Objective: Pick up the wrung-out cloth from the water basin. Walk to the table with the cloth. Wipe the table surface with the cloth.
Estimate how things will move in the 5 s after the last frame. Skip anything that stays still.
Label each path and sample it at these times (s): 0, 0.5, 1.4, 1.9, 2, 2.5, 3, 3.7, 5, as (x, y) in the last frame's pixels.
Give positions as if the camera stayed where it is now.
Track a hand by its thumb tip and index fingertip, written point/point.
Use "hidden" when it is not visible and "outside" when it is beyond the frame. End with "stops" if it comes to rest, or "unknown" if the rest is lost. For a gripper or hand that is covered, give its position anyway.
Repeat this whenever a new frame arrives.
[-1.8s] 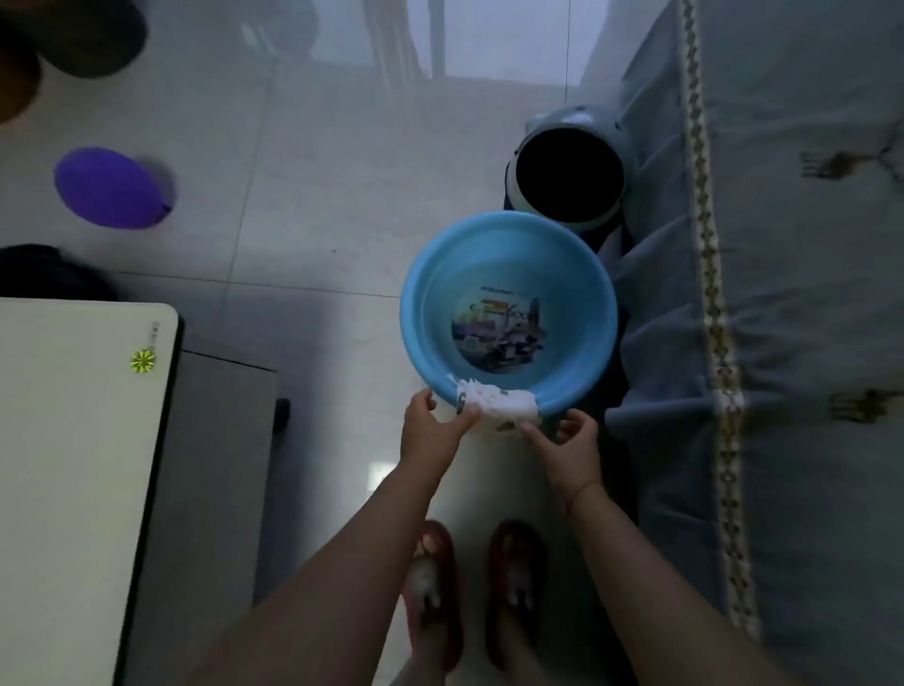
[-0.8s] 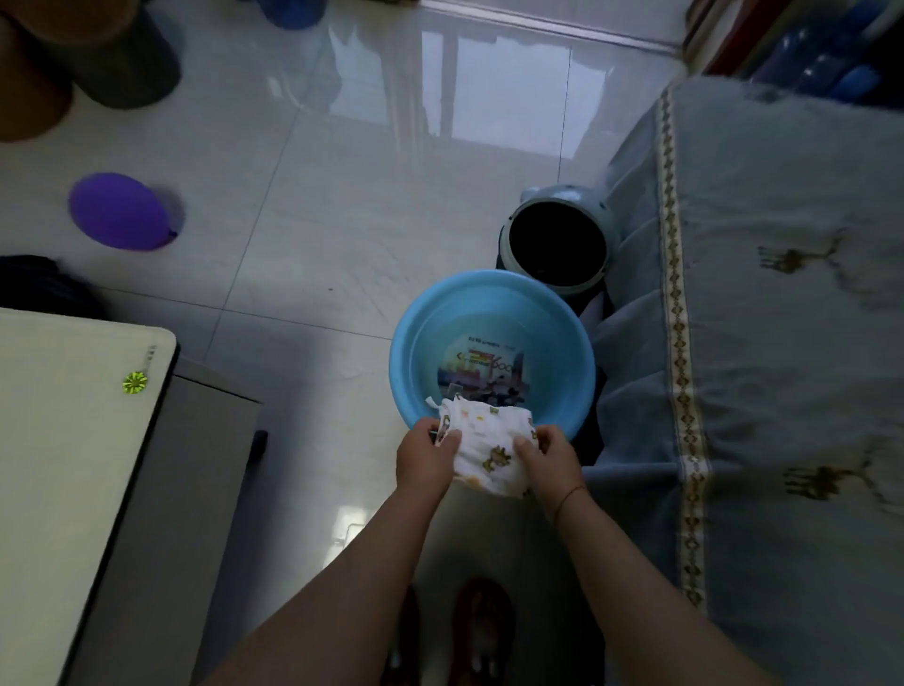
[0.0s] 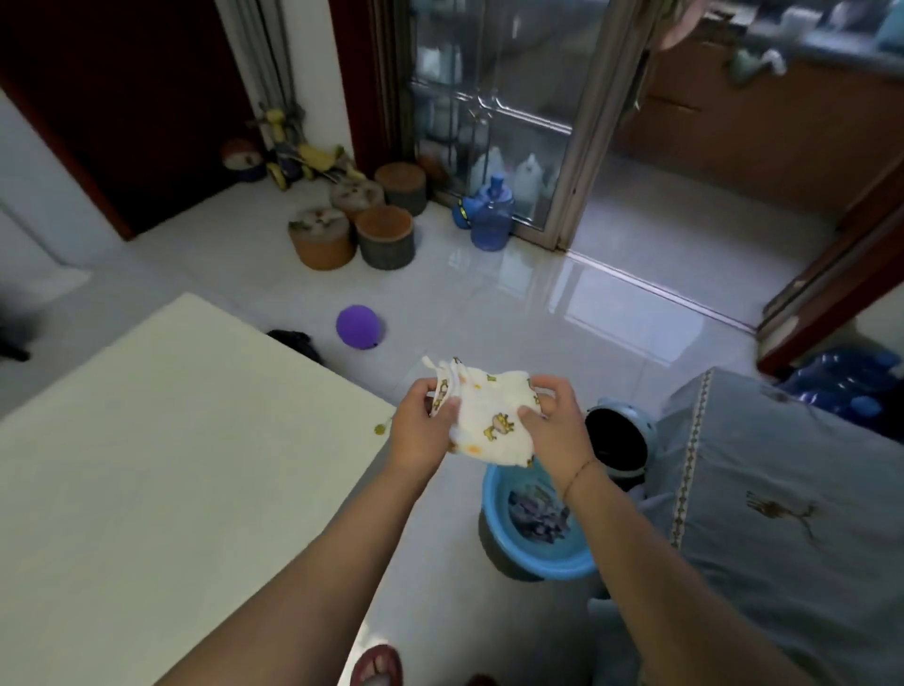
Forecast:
white patterned cloth: (492, 414) (125, 452) outside hidden hidden hidden hidden hidden outside
left hand: (452, 396)/(450, 387) (30, 452)/(29, 419) unknown
right hand: (524, 406)/(528, 378) (189, 420)/(166, 363) outside unknown

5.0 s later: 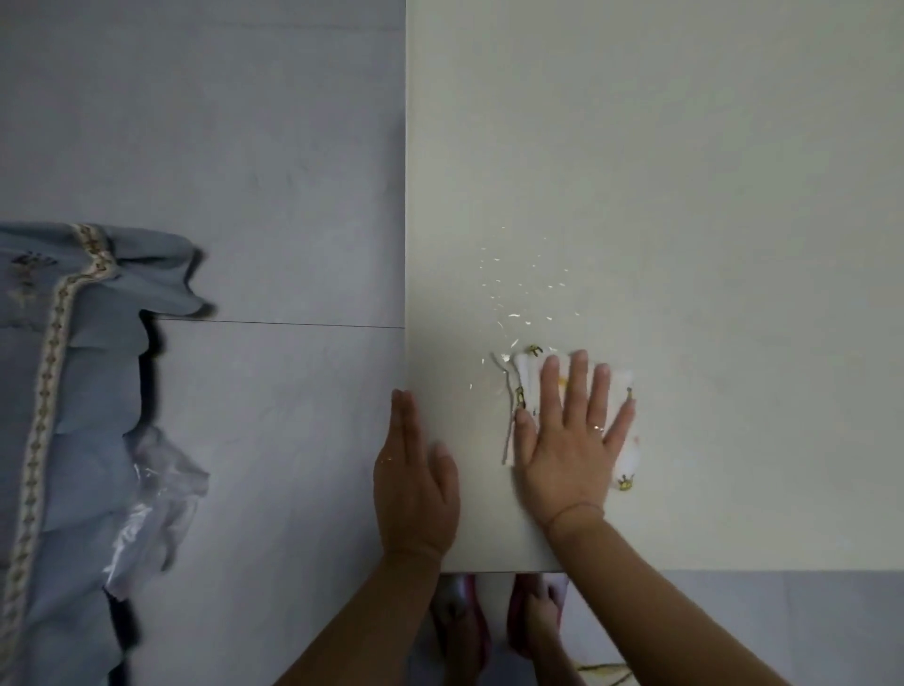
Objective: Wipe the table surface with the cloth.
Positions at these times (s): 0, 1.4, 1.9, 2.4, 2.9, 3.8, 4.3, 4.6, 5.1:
white patterned cloth: (571, 417) (522, 318) (509, 278) (484, 230) (461, 209) (507, 132) (491, 134) (527, 84) (541, 31)
left hand: (438, 441)/(406, 395) (438, 443)/(410, 395) (457, 391)/(416, 349) (466, 304)/(418, 259) (467, 298)/(415, 260) (467, 304)/(417, 259) (459, 272)/(428, 238) (486, 135)/(444, 96) (490, 149)/(442, 104)
right hand: (529, 406)/(559, 359) (476, 312)/(506, 264) (466, 273)/(494, 226) (445, 241)/(456, 189) (420, 228)/(423, 177) (463, 134)/(484, 87) (451, 138)/(467, 90) (495, 96)/(499, 46) (507, 35)/outside

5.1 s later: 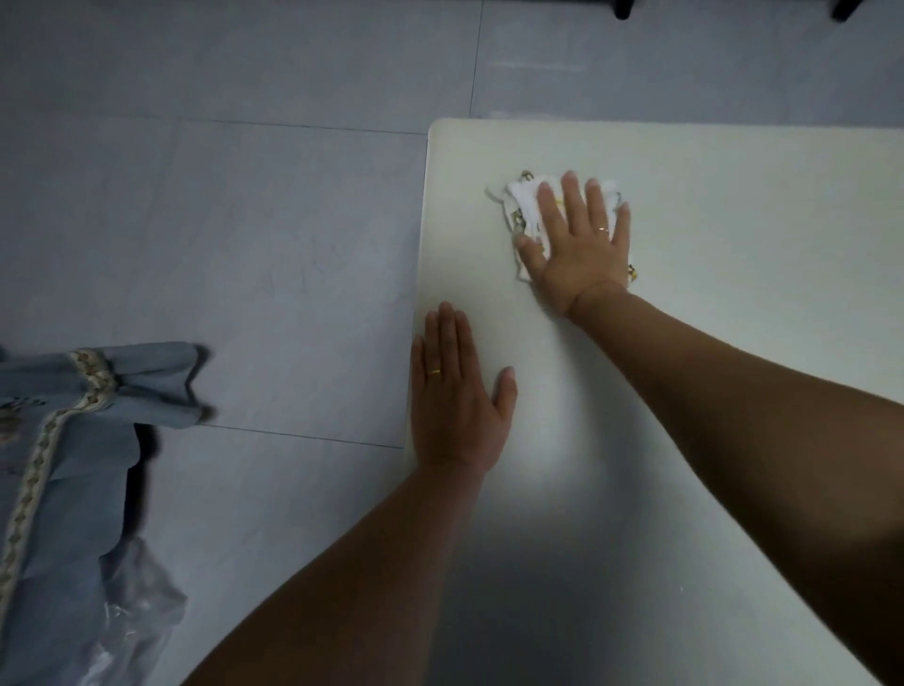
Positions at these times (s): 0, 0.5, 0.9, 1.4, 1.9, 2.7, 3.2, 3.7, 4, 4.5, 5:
white patterned cloth: (568, 231) (542, 176) (537, 156) (569, 192) (599, 266) (633, 327) (610, 422) (660, 473) (629, 530) (642, 587) (622, 680)
left hand: (504, 366)/(453, 312) (502, 368)/(453, 315) (503, 370)/(454, 318) (499, 369)/(451, 317) (500, 366)/(451, 314) (554, 483)/(514, 420) (535, 484)/(512, 425) (545, 491)/(518, 430) (549, 626)/(519, 554) (544, 633)/(513, 556) (543, 639)/(513, 561)
right hand: (530, 235)/(550, 185) (501, 179)/(523, 134) (492, 169)/(505, 121) (538, 200)/(538, 155) (572, 281)/(567, 231) (598, 336)/(597, 283) (579, 437)/(571, 379) (629, 485)/(625, 421) (582, 524)/(604, 464) (594, 581)/(614, 518) (578, 675)/(596, 603)

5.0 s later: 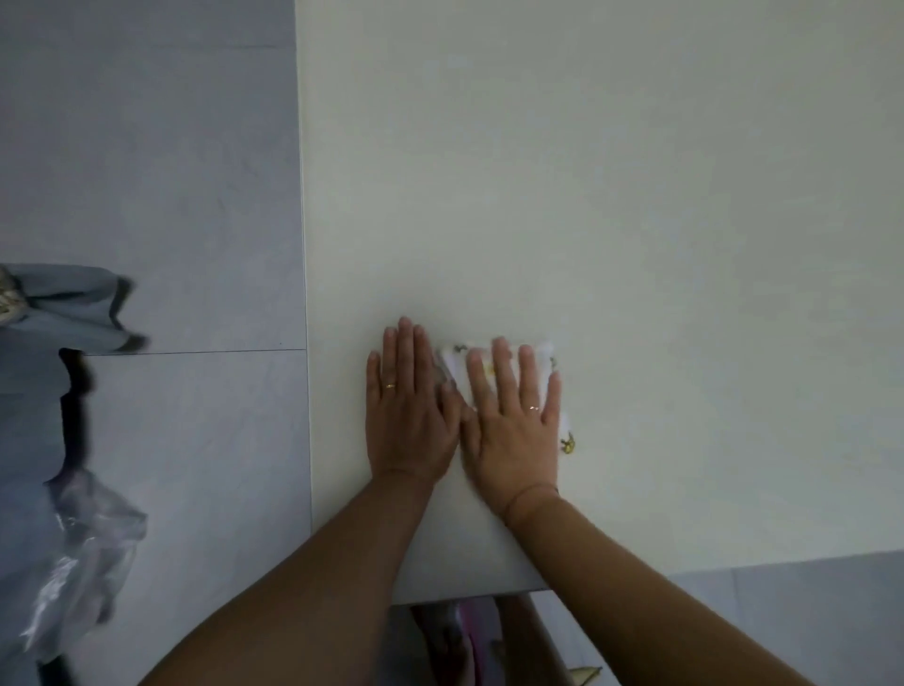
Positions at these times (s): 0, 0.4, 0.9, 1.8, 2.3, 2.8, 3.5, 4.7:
white patterned cloth: (506, 400) (567, 412) (591, 492) (635, 526) (653, 515) (637, 457) (704, 342) (686, 248)
left hand: (441, 383)/(412, 332) (431, 387)/(410, 330) (488, 500)/(467, 446) (565, 475)/(528, 421) (569, 476)/(527, 421) (564, 476)/(523, 422) (588, 369)/(547, 318) (576, 363)/(546, 310)
right hand: (470, 403)/(482, 352) (529, 411)/(550, 360) (549, 497)/(566, 437) (592, 546)/(589, 488) (614, 515)/(625, 458) (594, 465)/(604, 408) (671, 350)/(670, 302) (645, 242)/(672, 199)

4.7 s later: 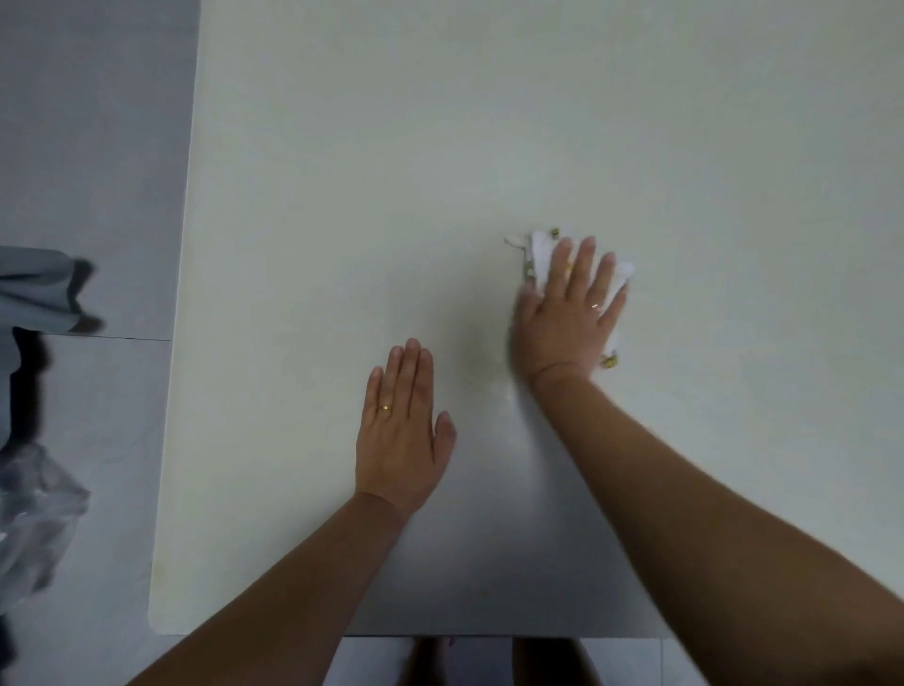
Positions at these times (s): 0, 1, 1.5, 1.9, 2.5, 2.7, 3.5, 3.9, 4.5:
white patterned cloth: (575, 296) (579, 200) (558, 172) (575, 153) (541, 111) (525, 104) (542, 41) (577, 22) (609, 26)
left hand: (440, 408)/(419, 350) (470, 300)/(443, 249) (471, 301)/(441, 249) (476, 290)/(447, 237) (482, 177)/(446, 135) (482, 176)/(444, 139) (493, 99)/(455, 53) (491, 101)/(456, 53) (497, 108)/(475, 60)
right hand: (532, 286)/(566, 242) (535, 194)/(569, 150) (519, 170)/(546, 123) (542, 156)/(559, 101) (503, 106)/(522, 58) (497, 117)/(492, 63) (503, 32)/outside (542, 3)/outside (574, 11)/outside

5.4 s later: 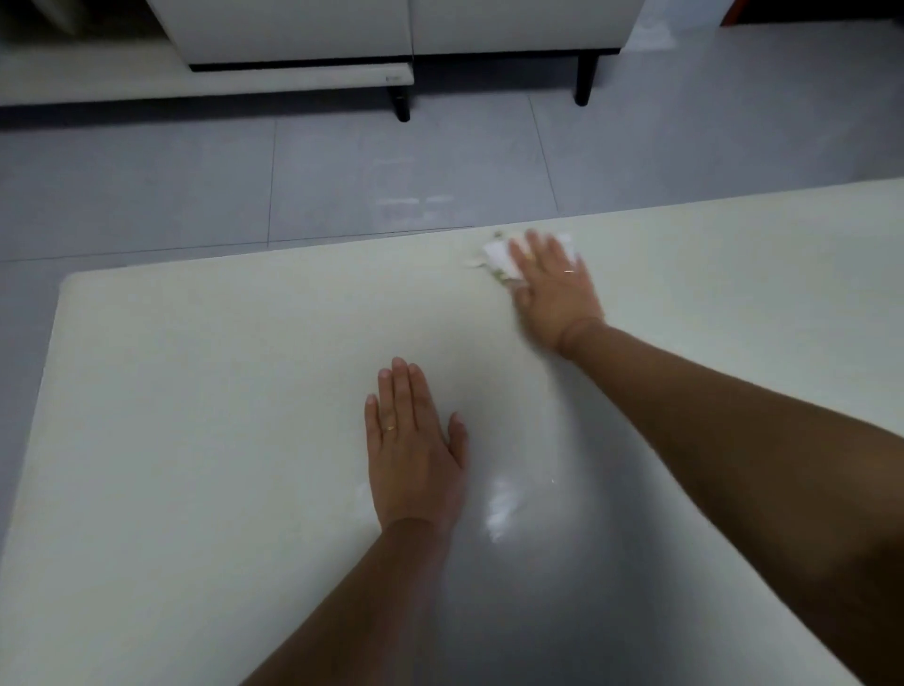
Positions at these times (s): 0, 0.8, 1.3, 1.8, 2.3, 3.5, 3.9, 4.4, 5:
white patterned cloth: (540, 276) (601, 253) (570, 315) (600, 358) (630, 420) (615, 620) (670, 633) outside outside
left hand: (449, 413)/(406, 371) (455, 410)/(406, 364) (454, 412)/(407, 364) (450, 413)/(406, 364) (548, 567)/(491, 511) (531, 597)/(485, 533) (535, 598)/(486, 534) outside outside
right hand: (522, 279)/(518, 235) (567, 249)/(575, 212) (542, 326)/(536, 280) (568, 364)/(565, 316) (600, 423)/(600, 368) (576, 638)/(569, 561) (624, 634)/(633, 562) outside/(672, 620) outside

